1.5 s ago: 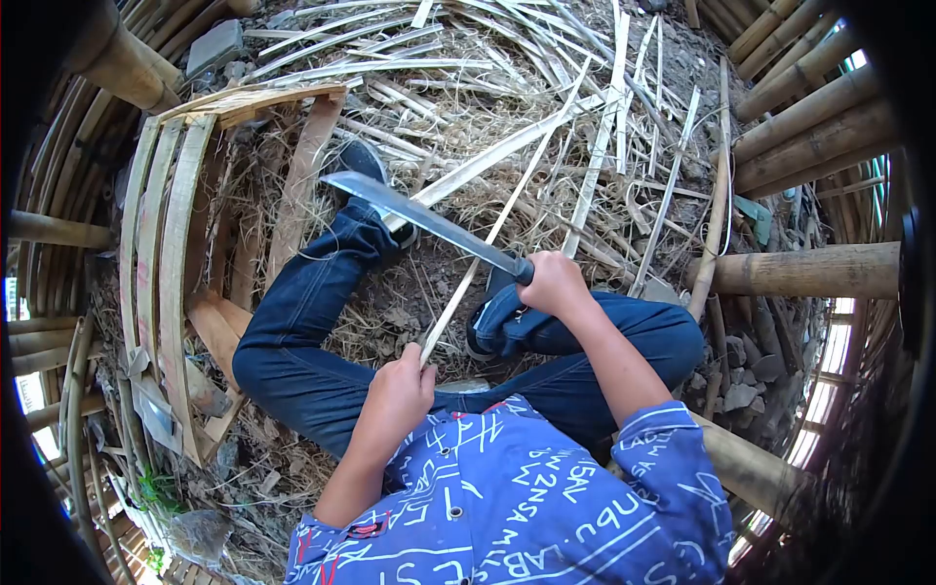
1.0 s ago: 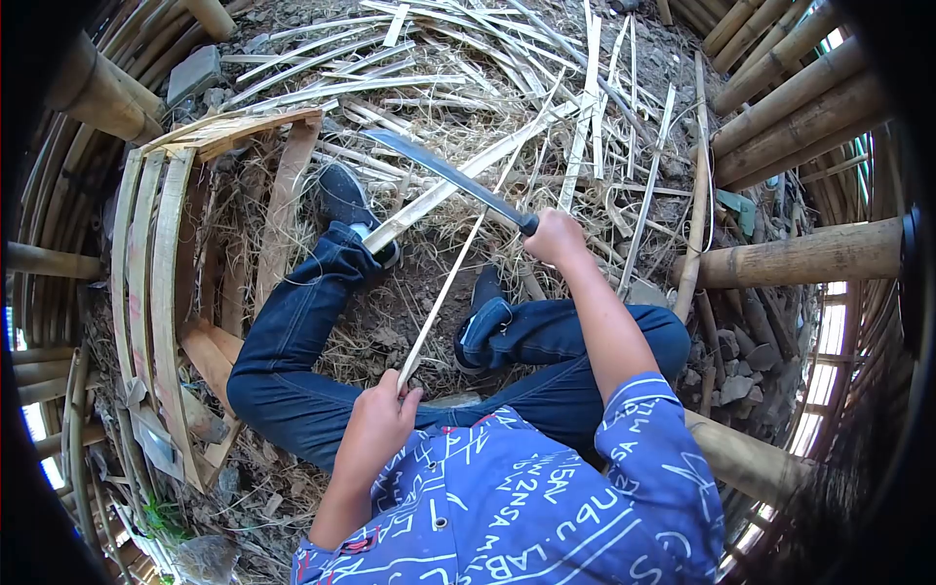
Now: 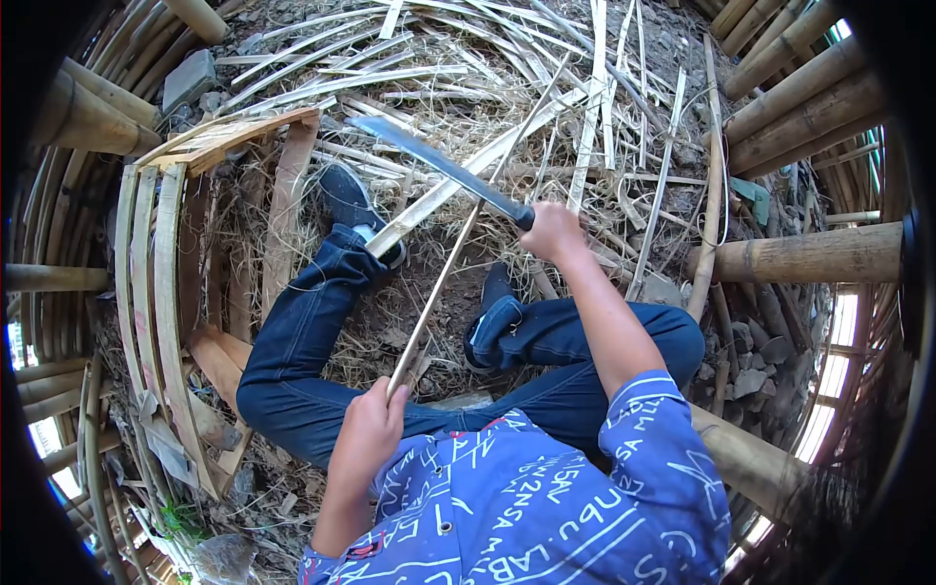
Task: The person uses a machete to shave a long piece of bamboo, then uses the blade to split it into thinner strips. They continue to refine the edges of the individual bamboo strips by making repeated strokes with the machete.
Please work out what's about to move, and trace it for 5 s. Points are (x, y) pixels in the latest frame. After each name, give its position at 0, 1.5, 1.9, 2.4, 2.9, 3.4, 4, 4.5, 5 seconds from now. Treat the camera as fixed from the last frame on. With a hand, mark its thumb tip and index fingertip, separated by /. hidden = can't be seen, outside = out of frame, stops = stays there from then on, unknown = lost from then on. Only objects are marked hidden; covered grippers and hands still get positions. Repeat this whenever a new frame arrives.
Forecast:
machete: (461, 175) (418, 249) (520, 174) (465, 196) (532, 178) (557, 174) (463, 230) (426, 225) (349, 368)
long thin bamboo strip: (471, 224) (478, 240) (480, 245) (476, 243) (474, 276) (417, 307) (417, 290) (397, 244) (424, 241)
left hand: (404, 386)/(394, 399) (390, 400)/(379, 409) (385, 414)/(371, 422) (375, 409)/(363, 417) (356, 452)/(344, 456) (281, 485)/(273, 490) (291, 460)/(286, 467) (329, 433)/(323, 445) (384, 423)/(374, 421)
right hand: (528, 229)/(534, 218) (515, 277)/(517, 265) (569, 228)/(578, 224) (531, 253)/(537, 245) (574, 222)/(585, 217) (593, 219)/(601, 217) (533, 256)/(535, 246) (492, 284)/(494, 274) (438, 389)/(432, 372)

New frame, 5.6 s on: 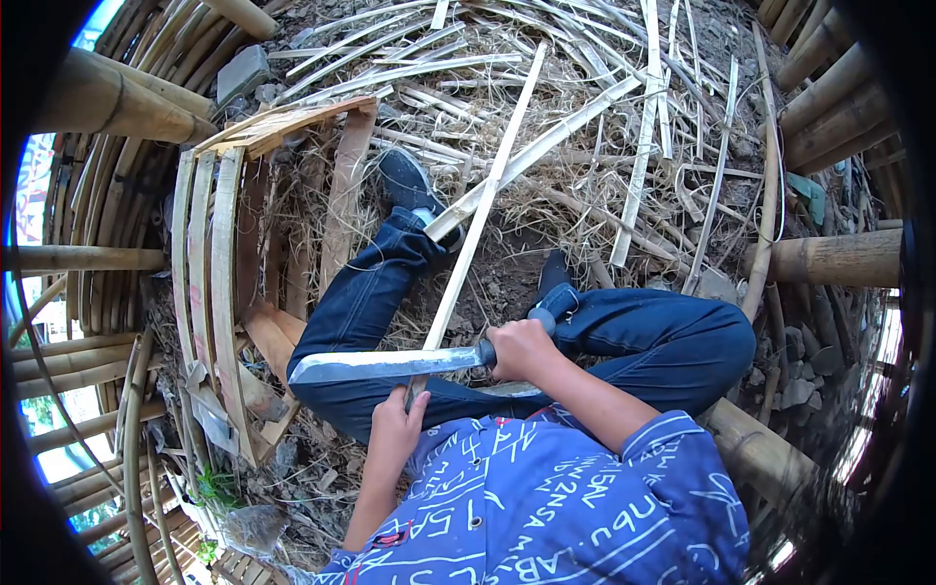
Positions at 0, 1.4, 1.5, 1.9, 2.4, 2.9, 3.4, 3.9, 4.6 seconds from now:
machete: (417, 361) (417, 350) (447, 289) (423, 325) (455, 272) (445, 260) (512, 180) (426, 299) (427, 354)
long thin bamboo strip: (477, 222) (465, 238) (459, 240) (461, 237) (453, 235) (451, 236) (464, 235) (466, 231) (494, 226)
left hand: (425, 389)/(414, 391) (413, 399)/(397, 407) (411, 402)/(396, 411) (408, 399)/(392, 407) (402, 396)/(386, 405) (397, 398)/(379, 408) (400, 410)/(383, 420) (408, 401)/(396, 404) (445, 429)/(438, 435)
right hand: (500, 358)/(502, 344) (504, 343)/(504, 324) (524, 316)/(525, 299) (508, 338)/(509, 322) (537, 302)/(538, 286) (531, 293)/(531, 277) (570, 235)/(573, 226) (509, 330)/(509, 313) (504, 378)/(507, 349)

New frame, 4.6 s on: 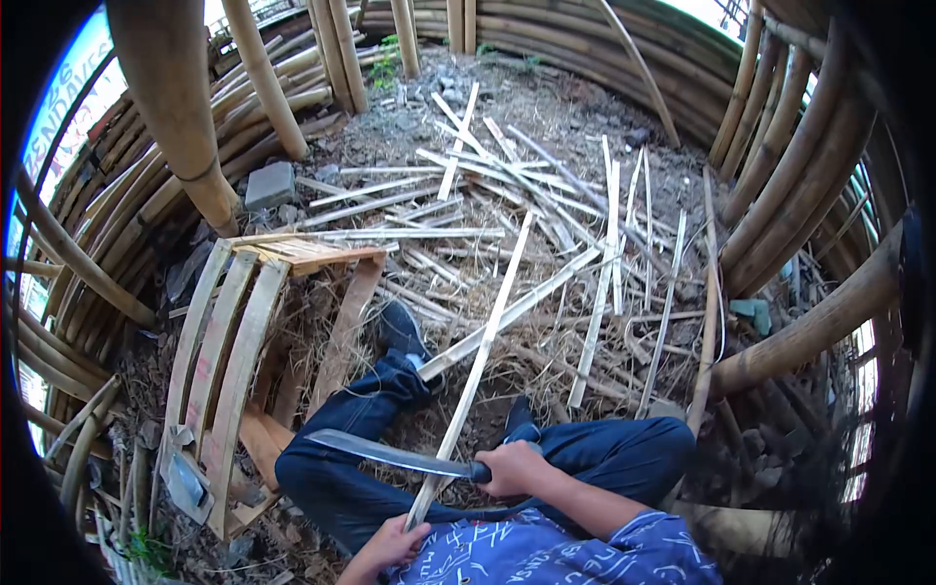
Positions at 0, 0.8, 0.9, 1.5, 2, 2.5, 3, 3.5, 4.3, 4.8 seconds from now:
machete: (417, 462) (427, 438) (448, 420) (436, 433) (492, 354) (482, 353) (482, 354) (486, 359) (539, 307) (510, 332)
long thin bamboo strip: (478, 369) (476, 357) (476, 364) (487, 345) (479, 358) (471, 363) (472, 368) (473, 376) (465, 371) (439, 350)
left hand: (428, 524)/(421, 529) (418, 512)/(411, 520) (430, 503)/(422, 511) (436, 482)/(432, 492) (418, 504)/(415, 514) (404, 510)/(400, 521) (402, 514)/(398, 525) (398, 524)/(398, 532) (390, 530)/(390, 537) (345, 500)/(338, 508)
right hand: (481, 483)/(483, 462) (488, 471)/(496, 456) (499, 455)/(507, 443) (506, 443)/(510, 433) (542, 384)/(547, 375) (536, 375)/(540, 367) (536, 379)/(540, 369) (544, 376)/(549, 367) (572, 348)/(578, 347) (519, 389)/(525, 394)

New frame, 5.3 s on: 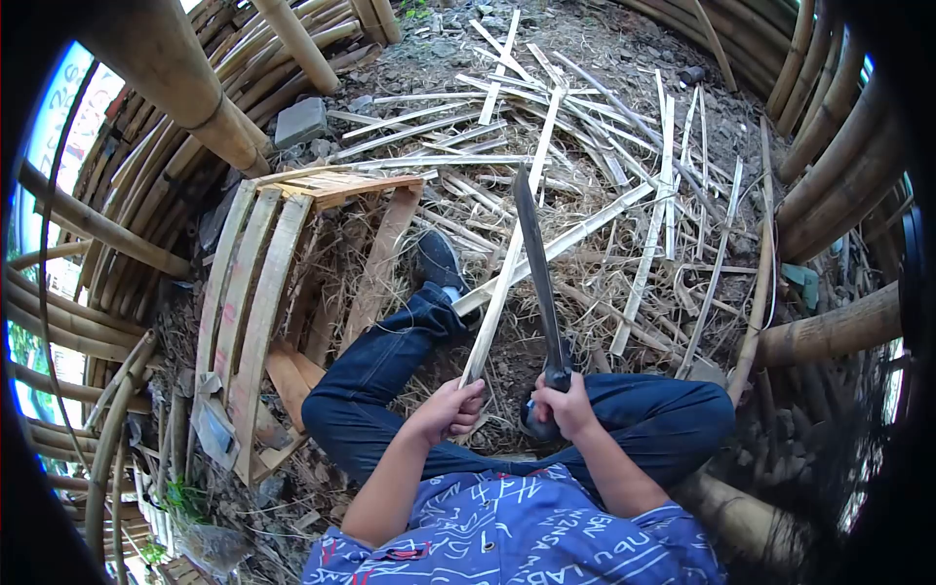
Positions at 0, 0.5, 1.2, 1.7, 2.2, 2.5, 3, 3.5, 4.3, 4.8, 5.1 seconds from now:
machete: (543, 290) (558, 336) (581, 328) (600, 259) (640, 299) (605, 283) (459, 351) (457, 355) (446, 343) (436, 380) (446, 362)
long thin bamboo strip: (510, 260) (516, 275) (476, 290) (502, 268) (385, 354) (479, 249) (491, 286) (483, 288) (491, 293) (488, 296) (480, 301)
left hand: (480, 381)/(474, 390) (472, 409)/(501, 395) (417, 395)/(439, 424) (484, 408)/(477, 412) (396, 511)/(421, 462) (476, 429)/(482, 401) (442, 434)/(444, 431) (433, 436)/(431, 437) (438, 437)/(433, 442) (433, 435)/(427, 438) (424, 440)/(416, 445)
right hand: (533, 390)/(541, 388) (554, 381)/(558, 388) (555, 403)/(557, 402) (549, 399)/(559, 393) (589, 383)/(596, 374) (563, 401)/(573, 394) (507, 414)/(513, 404) (524, 392)/(528, 379) (518, 390)/(512, 378) (511, 399)/(511, 387) (530, 376)/(531, 362)

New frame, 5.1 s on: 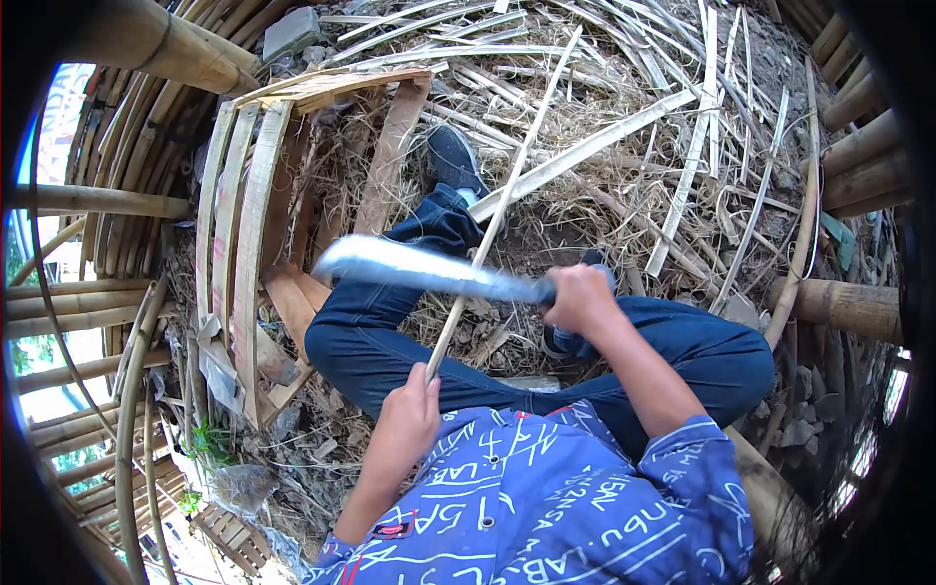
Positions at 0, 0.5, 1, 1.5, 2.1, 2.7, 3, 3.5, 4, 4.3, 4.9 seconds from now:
machete: (461, 279) (444, 295) (451, 308) (514, 240) (424, 332) (506, 236) (496, 240) (478, 261) (590, 182) (467, 251) (441, 340)
long thin bamboo strip: (502, 208) (507, 205) (503, 215) (489, 222) (502, 216) (499, 220) (490, 221) (489, 216) (450, 233) (476, 224) (508, 225)
left hand: (434, 379)/(426, 384) (444, 373)/(437, 375) (441, 387)/(438, 391) (425, 391)/(425, 397) (443, 379)/(439, 382) (433, 386)/(436, 388) (415, 395)/(419, 398) (416, 390)/(415, 391) (365, 415)/(368, 420) (406, 398)/(406, 404) (463, 394)/(454, 392)
right hand: (558, 298)/(560, 281) (532, 336)/(532, 321) (536, 326)/(539, 310) (584, 285)/(590, 272) (516, 352)/(518, 337) (587, 275)/(591, 261) (584, 267)/(587, 255) (563, 288)/(571, 274) (627, 248)/(630, 244) (544, 306)/(544, 293) (533, 359)/(535, 344)

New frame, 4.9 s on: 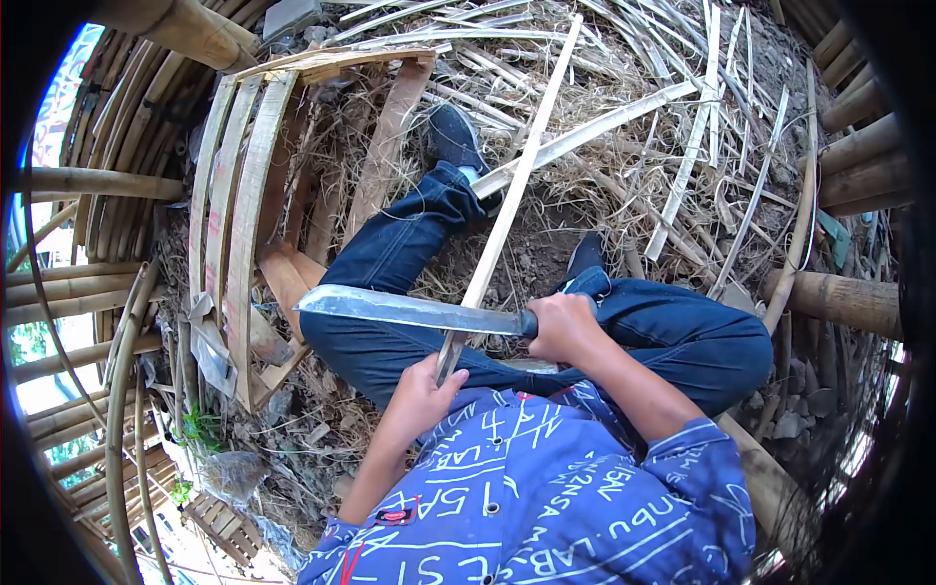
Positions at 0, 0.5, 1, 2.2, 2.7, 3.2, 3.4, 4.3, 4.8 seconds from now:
machete: (442, 316) (521, 221) (458, 252) (502, 223) (525, 192) (517, 192) (492, 242) (590, 141) (534, 170)
long thin bamboo strip: (513, 199) (510, 205) (506, 200) (507, 201) (502, 209) (494, 209) (499, 207) (491, 212) (496, 190)
left hand: (465, 370)/(455, 369) (452, 376)/(447, 370) (442, 375)/(434, 381) (448, 359)/(437, 372) (437, 381)/(424, 393) (427, 382)/(413, 392) (433, 380)/(418, 392) (417, 400)/(401, 411) (455, 383)/(431, 371)
right hand: (536, 336)/(538, 322) (595, 262)/(601, 253) (551, 285)/(557, 272) (576, 249)/(581, 235) (589, 238)/(595, 226) (589, 233)/(594, 220) (572, 266)/(575, 252) (626, 200)/(632, 194) (575, 255)/(580, 249)

